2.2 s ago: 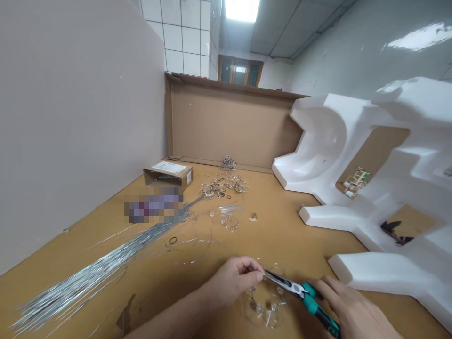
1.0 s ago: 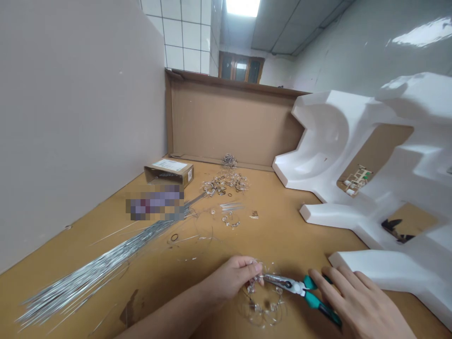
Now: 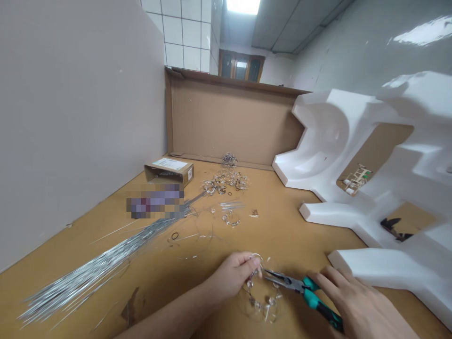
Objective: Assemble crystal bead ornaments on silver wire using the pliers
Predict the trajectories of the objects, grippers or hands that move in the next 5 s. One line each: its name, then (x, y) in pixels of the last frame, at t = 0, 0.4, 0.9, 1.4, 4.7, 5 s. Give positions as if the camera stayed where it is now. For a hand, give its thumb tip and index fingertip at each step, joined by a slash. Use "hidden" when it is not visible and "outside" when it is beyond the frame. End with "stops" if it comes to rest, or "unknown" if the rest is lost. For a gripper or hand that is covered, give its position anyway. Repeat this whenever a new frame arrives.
green-handled needle-nose pliers: (303, 288) (310, 277) (300, 277) stops
crystal bead and wire ring ornament: (261, 289) (261, 281) (265, 289) (262, 264) (250, 261) (252, 266)
left hand: (261, 256)/(259, 276) (256, 246)/(253, 263) (257, 254)/(255, 270) (249, 239)/(252, 248) unknown
right hand: (335, 306)/(315, 289) (318, 292)/(317, 284) (300, 280)/(298, 267) (265, 232)/(258, 232) (251, 279)/(247, 237) (252, 268)/(247, 239)

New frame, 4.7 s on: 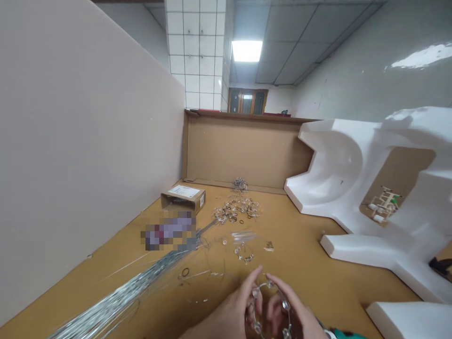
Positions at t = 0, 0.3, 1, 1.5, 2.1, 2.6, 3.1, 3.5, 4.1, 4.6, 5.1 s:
crystal bead and wire ring ornament: (269, 310) (272, 318) (274, 317) (272, 317) (272, 322) (273, 317) (272, 317) (271, 316) (265, 324) (265, 329) (269, 326)
right hand: (272, 336)/(264, 277) (272, 321)/(263, 280) (285, 295)/(274, 275) (268, 338)/(268, 276) outside/(265, 282) outside/(265, 285) outside/(262, 283) outside/(263, 284) outside/(259, 288) (269, 322)/(259, 294) outside/(262, 290)

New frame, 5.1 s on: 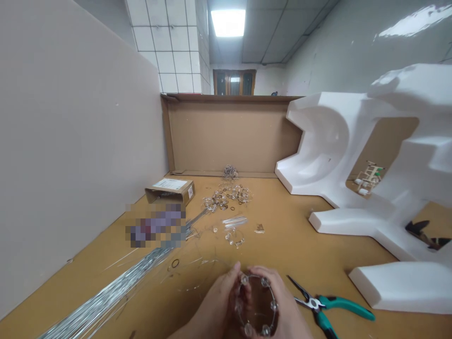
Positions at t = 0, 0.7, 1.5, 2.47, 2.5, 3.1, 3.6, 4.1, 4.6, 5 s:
crystal bead and wire ring ornament: (256, 305) (244, 302) (236, 289) (251, 287) (252, 288) (255, 296) (254, 300) (254, 299) (255, 303) (256, 303)
left hand: (240, 260)/(248, 289) (236, 256)/(226, 289) (229, 252)/(224, 275) (241, 263)/(242, 276) (241, 263)/(242, 277) (243, 269)/(244, 279) stops
right hand: (250, 326)/(249, 273) outside/(247, 266) (248, 320)/(250, 310) (272, 276)/(265, 272) (272, 274)/(265, 272) (271, 272)/(271, 282) (269, 270)/(269, 282) stops

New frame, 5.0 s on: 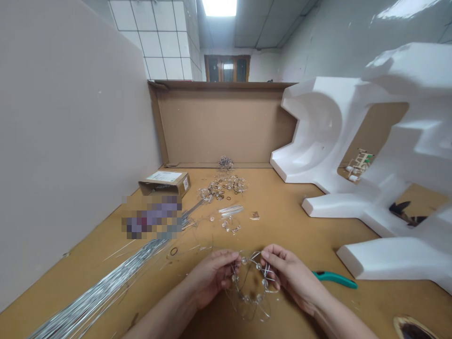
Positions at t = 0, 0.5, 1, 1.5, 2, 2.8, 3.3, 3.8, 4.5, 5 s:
crystal bead and wire ring ornament: (251, 282) (251, 282) (249, 268) (255, 265) (259, 265) (267, 276) (262, 279) (254, 283) (259, 286) (258, 279)
left hand: (240, 254)/(239, 259) (239, 254)/(239, 260) (235, 246)/(237, 252) (241, 256)/(240, 238) (251, 282)/(252, 245) (261, 299)/(252, 247) (259, 293)/(257, 267) (248, 264)/(251, 278) (255, 267)/(248, 274) (242, 256)/(252, 271)
right hand: (262, 251)/(265, 261) (263, 250)/(265, 260) (253, 298)/(255, 239) (252, 299)/(259, 235) (250, 294)/(266, 231) (260, 285)/(254, 255) (259, 273)/(250, 258) (259, 280)/(242, 257) (259, 259)/(252, 264) (265, 250)/(262, 258)

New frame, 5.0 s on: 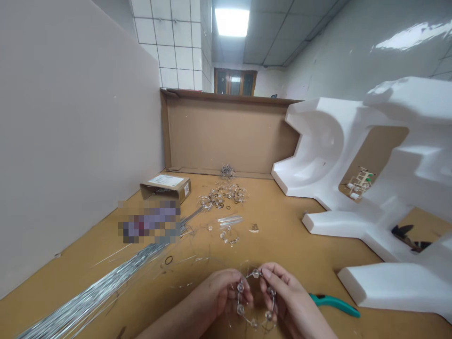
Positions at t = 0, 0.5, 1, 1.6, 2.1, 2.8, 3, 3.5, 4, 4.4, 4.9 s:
crystal bead and wire ring ornament: (256, 299) (242, 302) (244, 309) (249, 320) (242, 310) (253, 285) (248, 290) (242, 258) (258, 248) stops
left hand: (240, 271)/(250, 288) (232, 260)/(232, 281) (238, 263)/(233, 292) (249, 277)/(243, 309) (239, 264)/(237, 282) (241, 271)/(239, 257) (255, 323)/(247, 264) (249, 268)/(243, 241) (259, 258)/(255, 234) (231, 219)/(232, 221) (232, 217)/(232, 218)
right hand: (265, 267)/(260, 275) (260, 278)/(252, 278) (259, 277)/(253, 294) (263, 280)/(260, 304) (248, 335)/(255, 265) (246, 306)/(255, 260) (247, 309)/(252, 258) (281, 264)/(293, 234) (298, 248)/(306, 228) stops

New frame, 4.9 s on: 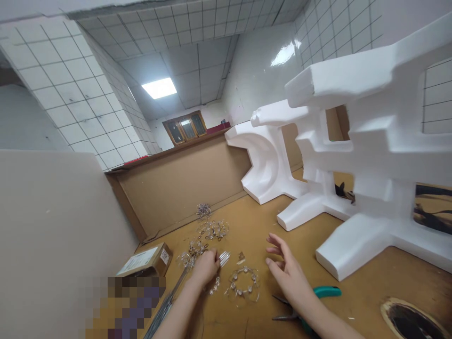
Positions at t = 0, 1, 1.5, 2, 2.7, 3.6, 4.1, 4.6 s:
green-handled needle-nose pliers: (314, 297) (314, 297) (314, 297) (314, 297) (314, 297) (316, 305) (315, 296) (315, 325)
short silver wire piece: hidden hidden hidden outside (240, 333) outside outside outside
left hand: (218, 260)/(219, 260) (220, 260)/(223, 264) (244, 319)/(249, 324) outside (235, 331)/outside (240, 333)/outside outside outside
right hand: (269, 258)/(270, 236) (265, 264)/(259, 257) (263, 313)/(258, 323) outside (242, 335)/outside outside/(309, 290) (339, 329)/(312, 306) outside

